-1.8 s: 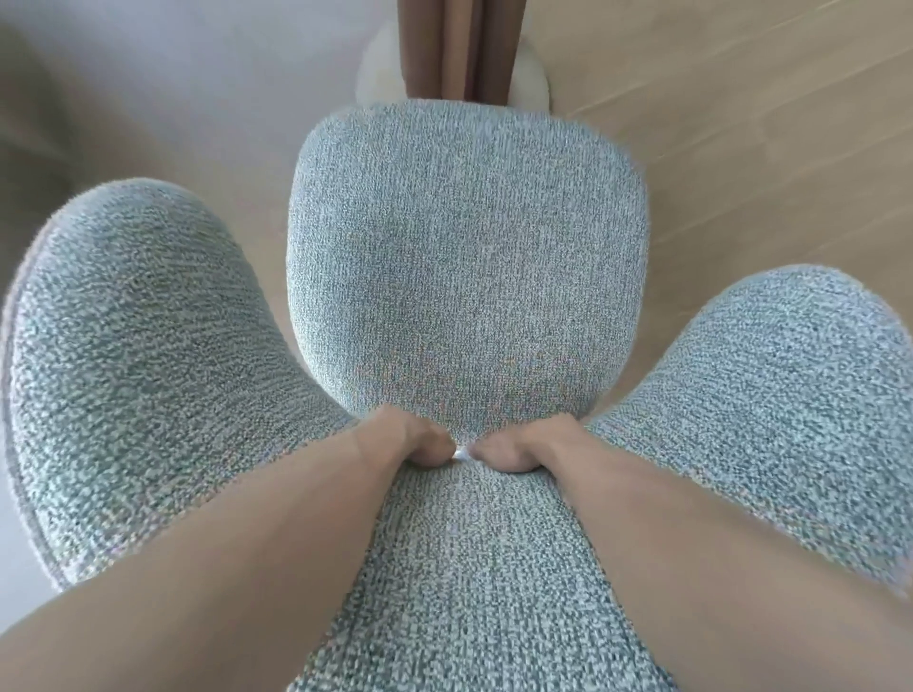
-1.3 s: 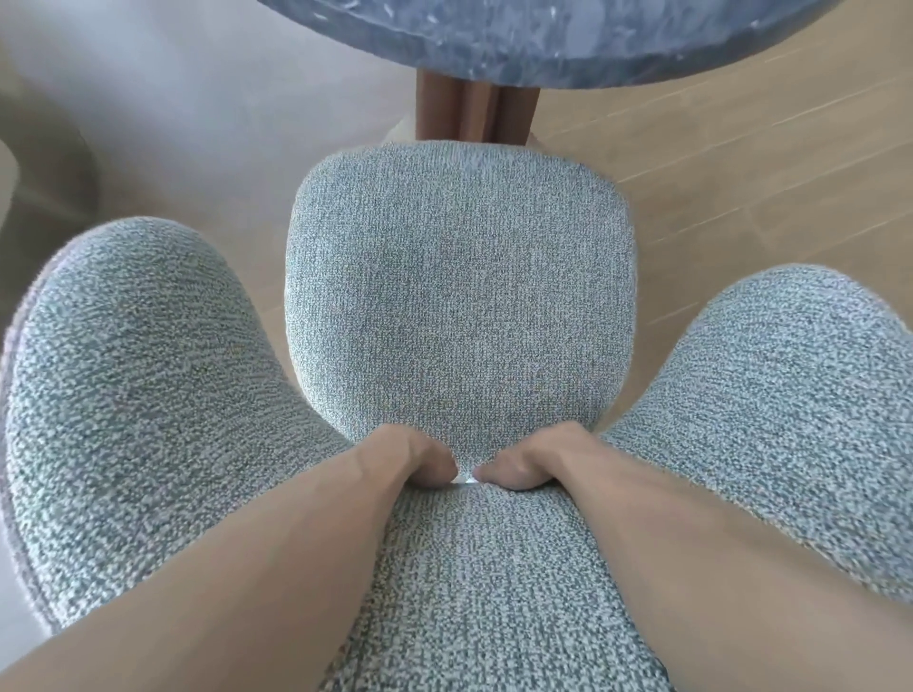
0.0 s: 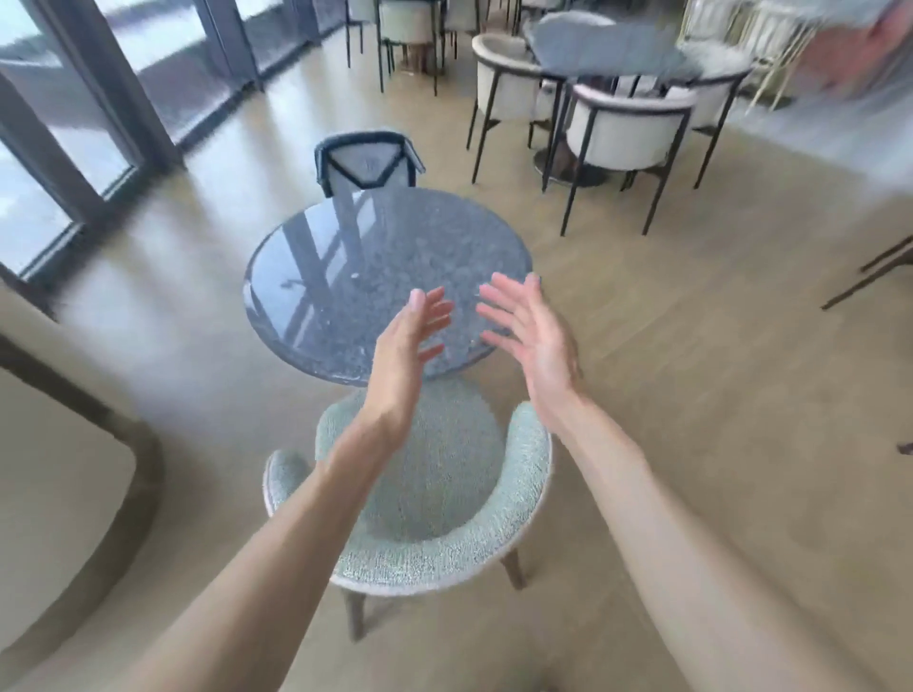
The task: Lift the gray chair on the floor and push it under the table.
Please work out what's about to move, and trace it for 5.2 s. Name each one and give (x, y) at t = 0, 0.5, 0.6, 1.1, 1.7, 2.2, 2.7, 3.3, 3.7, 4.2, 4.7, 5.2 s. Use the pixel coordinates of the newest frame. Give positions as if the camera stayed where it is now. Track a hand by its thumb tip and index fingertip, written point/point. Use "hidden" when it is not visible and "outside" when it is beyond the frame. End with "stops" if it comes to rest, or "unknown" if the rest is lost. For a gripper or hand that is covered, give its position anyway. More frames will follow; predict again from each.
left hand: (416, 292)/(447, 290) (784, 119)/(751, 114) (882, 67)/(832, 65) outside outside outside outside outside outside outside outside outside/(321, 6)
right hand: (530, 276)/(491, 277) outside/(854, 111) outside outside outside outside outside outside outside outside outside outside

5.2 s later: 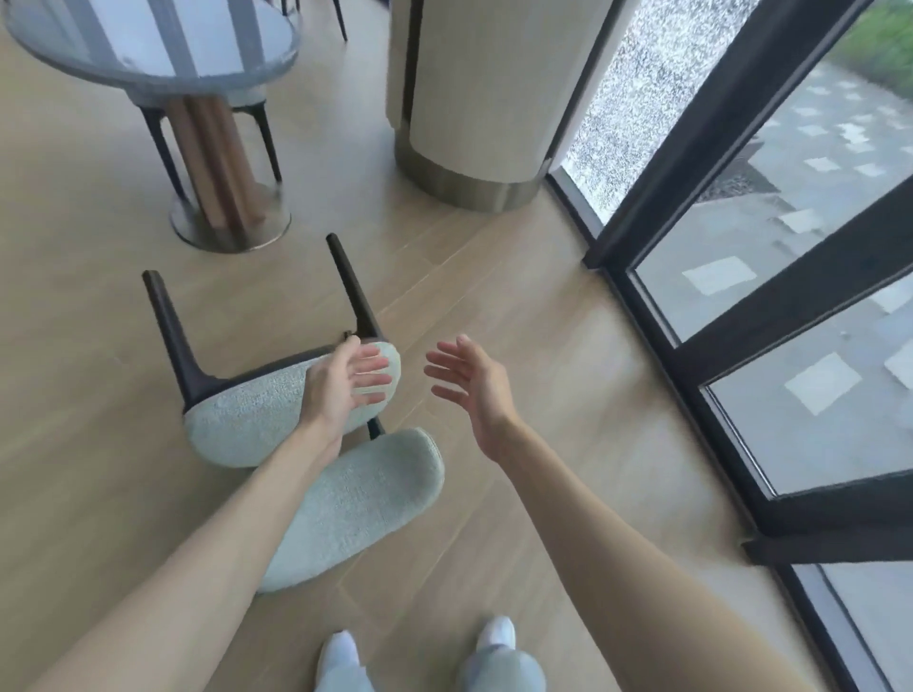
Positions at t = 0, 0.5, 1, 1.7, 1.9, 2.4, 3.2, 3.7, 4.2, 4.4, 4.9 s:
gray upholstered chair: (307, 435) (307, 435) (307, 435) (325, 480) (321, 481) (299, 388) (247, 251) (240, 227) stops
left hand: (357, 340)/(380, 354) (319, 472)/(340, 476) (349, 557)/(361, 561) (322, 554)/(320, 560) (312, 556)/(308, 562) (245, 486)/(240, 506) (174, 269)/(166, 274) (160, 208)/(154, 214) (155, 191)/(150, 211) (155, 189)/(153, 214) (157, 191)/(157, 217)
right hand: (457, 338)/(434, 349) (384, 447)/(371, 462) (379, 545)/(366, 562) (381, 515)/(378, 526) (375, 520)/(376, 528) (344, 453)/(356, 479) (296, 252)/(325, 266) (284, 196)/(309, 209) stops

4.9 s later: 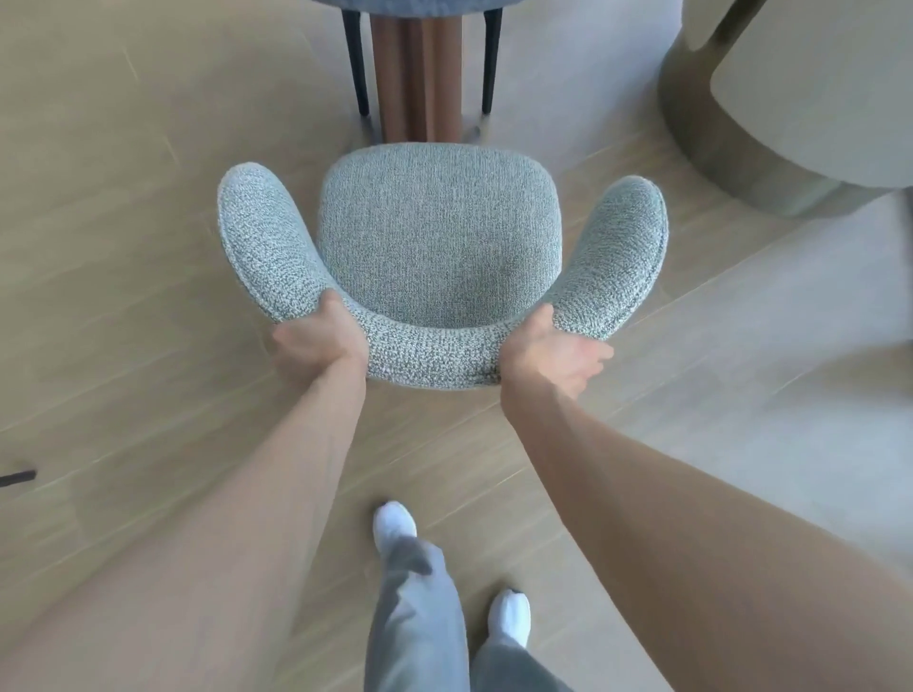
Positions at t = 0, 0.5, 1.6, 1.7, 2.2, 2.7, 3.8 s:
gray upholstered chair: (439, 278) (436, 286) (436, 286) (436, 286) (443, 300) (435, 244) (420, 202)
left hand: (329, 292)/(323, 326) (285, 153)/(320, 225) (428, 311)/(428, 318) (428, 325)/(420, 336) (440, 351)/(431, 364) (427, 297)/(410, 309) (413, 234)/(401, 241)
right hand: (553, 309)/(582, 345) (600, 215)/(590, 229) (464, 275)/(474, 298) (459, 299)/(474, 323) (445, 347)/(460, 366) (434, 287)/(450, 313) (428, 228)/(451, 244)

